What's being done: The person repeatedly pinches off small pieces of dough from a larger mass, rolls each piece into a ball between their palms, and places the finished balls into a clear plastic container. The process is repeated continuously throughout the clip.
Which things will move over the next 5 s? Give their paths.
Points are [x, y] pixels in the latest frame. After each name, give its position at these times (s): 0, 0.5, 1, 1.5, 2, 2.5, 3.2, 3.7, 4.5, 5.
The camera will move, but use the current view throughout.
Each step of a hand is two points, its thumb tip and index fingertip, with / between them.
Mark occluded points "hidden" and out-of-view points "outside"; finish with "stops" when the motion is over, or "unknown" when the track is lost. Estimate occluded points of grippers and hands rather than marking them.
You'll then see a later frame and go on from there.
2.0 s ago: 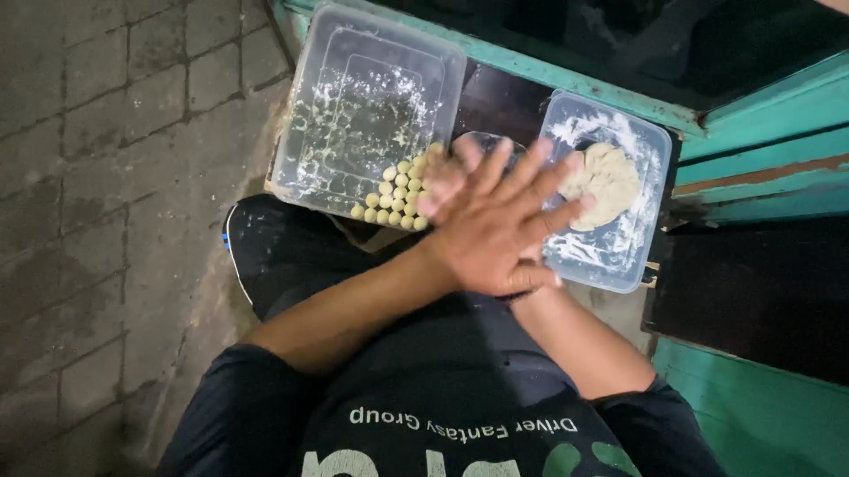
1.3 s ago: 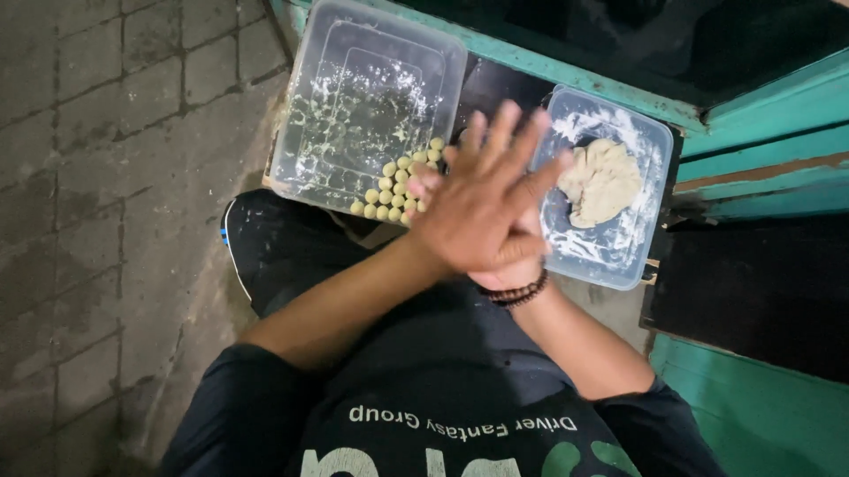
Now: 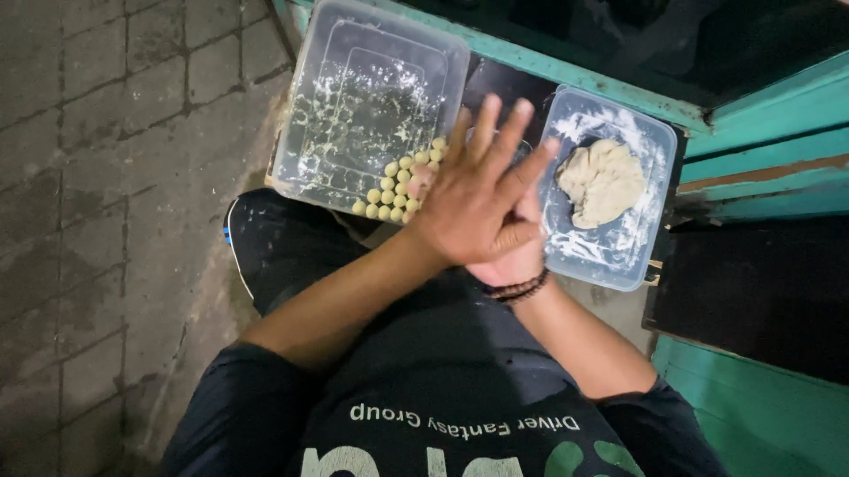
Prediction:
small pale dough ball: hidden hidden hidden hidden [412, 181] hidden hidden [379, 180] stops
small pale dough ball: hidden hidden hidden hidden hidden hidden hidden hidden [595, 216] [580, 181]
left hand: [550, 272]/[573, 181] [551, 282]/[581, 193] [540, 234]/[545, 142] [518, 208]/[502, 126] [423, 178]/[430, 167] [379, 183]/[376, 177] [402, 190]/[398, 176] [396, 208]/[395, 203] [525, 431]/[561, 419] [584, 465]/outside
right hand: [550, 223]/[544, 143] [574, 154]/[485, 109] [591, 184]/[540, 136] [538, 171]/[506, 124] [541, 162]/[494, 143] [593, 186]/[567, 175] [564, 221]/[596, 220] [584, 220]/[595, 219] [609, 215]/[604, 208] [583, 189]/[588, 180]

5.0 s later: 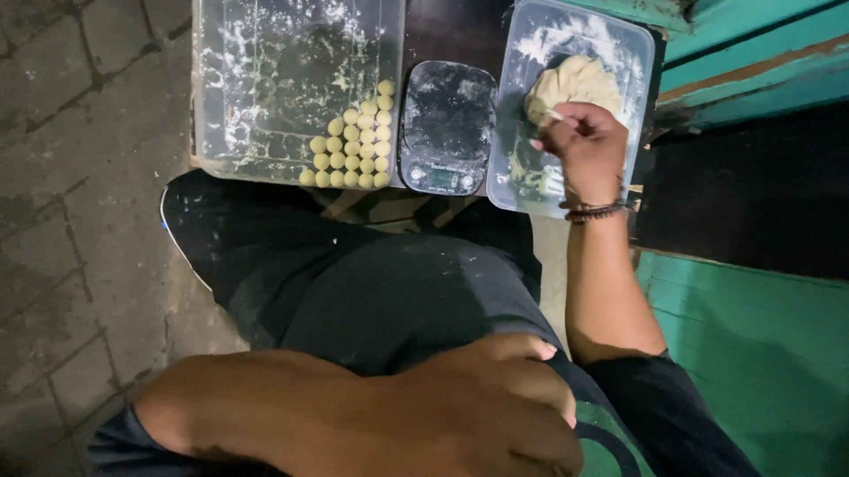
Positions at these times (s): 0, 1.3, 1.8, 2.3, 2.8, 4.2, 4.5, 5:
small pale dough ball: [545, 115] [451, 124] [451, 124] [451, 124] [448, 125] hidden hidden hidden
left hand: outside [318, 191]/[342, 197] [330, 206]/[340, 217] [328, 202]/[338, 214] [318, 203]/[329, 216] [369, 78]/[389, 65] [505, 254]/[532, 149] [527, 280]/[527, 183]
right hand: [550, 124]/[555, 112] [549, 152]/[565, 148] [559, 150]/[569, 148] [561, 116]/[561, 112] [461, 117]/[456, 119] [390, 172]/[380, 155] [524, 159]/[461, 104] [606, 118]/[485, 57]

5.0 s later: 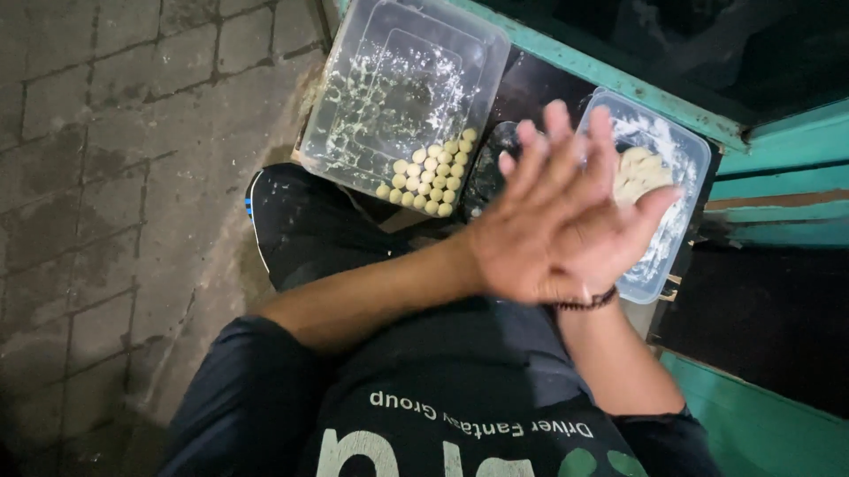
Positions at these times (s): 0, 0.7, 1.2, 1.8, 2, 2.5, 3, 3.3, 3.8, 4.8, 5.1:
left hand: [597, 302]/[625, 212] [594, 311]/[643, 223] [585, 247]/[604, 152] [582, 283]/[625, 188] [592, 303]/[632, 217] [578, 256]/[602, 160] [584, 296]/[627, 205] [589, 292]/[627, 208] [584, 275]/[621, 184] [569, 234]/[582, 142] [563, 244]/[586, 152]
right hand: [687, 185]/[599, 116] [621, 144]/[573, 90] [609, 184]/[583, 132] [580, 154]/[536, 130] [593, 224]/[559, 136] [567, 199]/[517, 131] [600, 185]/[530, 119] [585, 210]/[535, 125] [580, 233]/[601, 153] [580, 251]/[597, 166] [560, 186]/[545, 111]

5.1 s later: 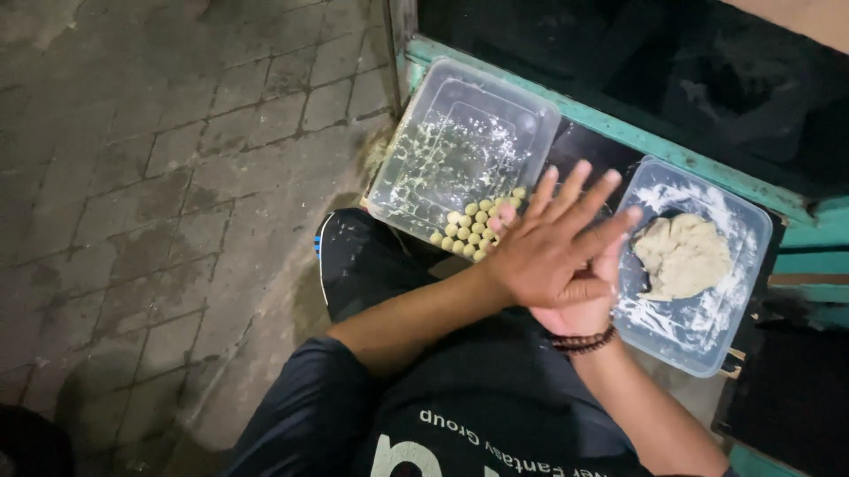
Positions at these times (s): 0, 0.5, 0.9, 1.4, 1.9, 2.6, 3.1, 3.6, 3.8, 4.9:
small pale dough ball: hidden hidden [542, 239] hidden hidden hidden hidden [443, 224] stops
left hand: [609, 296]/[633, 212] [598, 263]/[601, 182] [541, 253]/[551, 234] [442, 228]/[441, 221] [441, 229]/[441, 220] [434, 222]/[440, 214] [434, 236]/[437, 225] [431, 236]/[430, 233] [418, 238]/[419, 233] [378, 247]/[379, 238]
right hand: [606, 241]/[594, 174] [588, 222]/[564, 185] [581, 220]/[540, 199] [592, 265]/[582, 258] [603, 364]/[610, 364] [666, 300]/[684, 302] [653, 294]/[678, 297] [664, 293]/[682, 301] [664, 295]/[672, 301] [593, 243]/[593, 230]

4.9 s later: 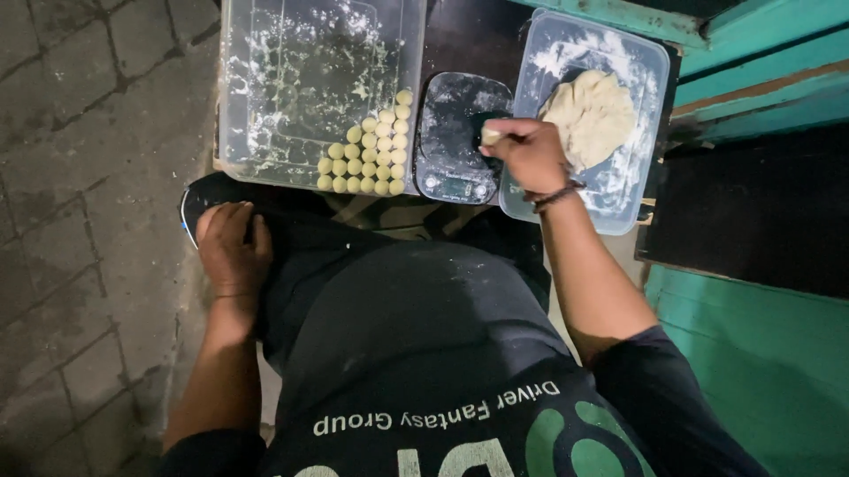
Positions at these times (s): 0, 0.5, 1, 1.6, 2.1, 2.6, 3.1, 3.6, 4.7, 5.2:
small piece of dough: [491, 134] [467, 130] stops
left hand: [258, 217]/[253, 207] [256, 216]/[252, 205] [255, 215]/[253, 206] [255, 215]/[253, 207] [255, 215]/[253, 207] [255, 217]/[253, 207] [254, 215]/[252, 205] [255, 216]/[253, 207] [254, 215]/[252, 204] [259, 180]/[258, 169]
right hand: [494, 141]/[490, 125] [468, 129]/[467, 127] [501, 122]/[503, 114] [486, 134]/[486, 121] [572, 135]/[577, 140] [576, 128]/[576, 131] [492, 132]/[483, 126] [475, 122]/[472, 121] [475, 131]/[459, 114] [468, 129]/[467, 118]

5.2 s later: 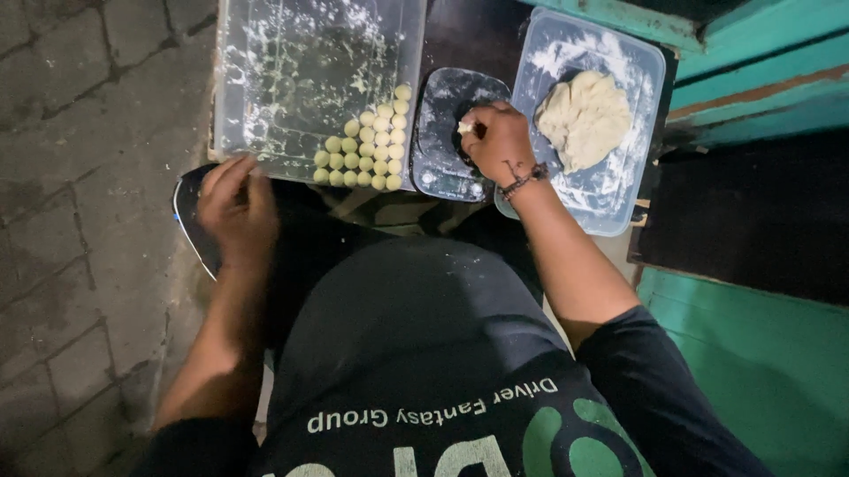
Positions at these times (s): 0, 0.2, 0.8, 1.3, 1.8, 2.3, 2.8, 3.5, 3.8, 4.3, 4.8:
small piece of dough: [467, 127] [434, 126] hidden hidden hidden hidden hidden hidden hidden hidden hidden
left hand: [256, 171]/[255, 159] [334, 130]/[338, 115] [424, 93]/[428, 65] [558, 287]/[608, 187] [544, 234]/[575, 116] [559, 291]/[612, 194] [552, 216]/[568, 105] [537, 217]/[539, 116] [544, 199]/[549, 99] [558, 267]/[594, 164] [533, 214]/[545, 104]
right hand: [466, 126]/[466, 115] [432, 138]/[437, 118] [460, 140]/[446, 130] [494, 60]/[454, 81] [511, 161]/[427, 95] [486, 62]/[444, 73] [546, 161]/[510, 107] [570, 130]/[465, 91] [507, 177]/[415, 111] [528, 136]/[453, 71] [542, 179]/[465, 105]

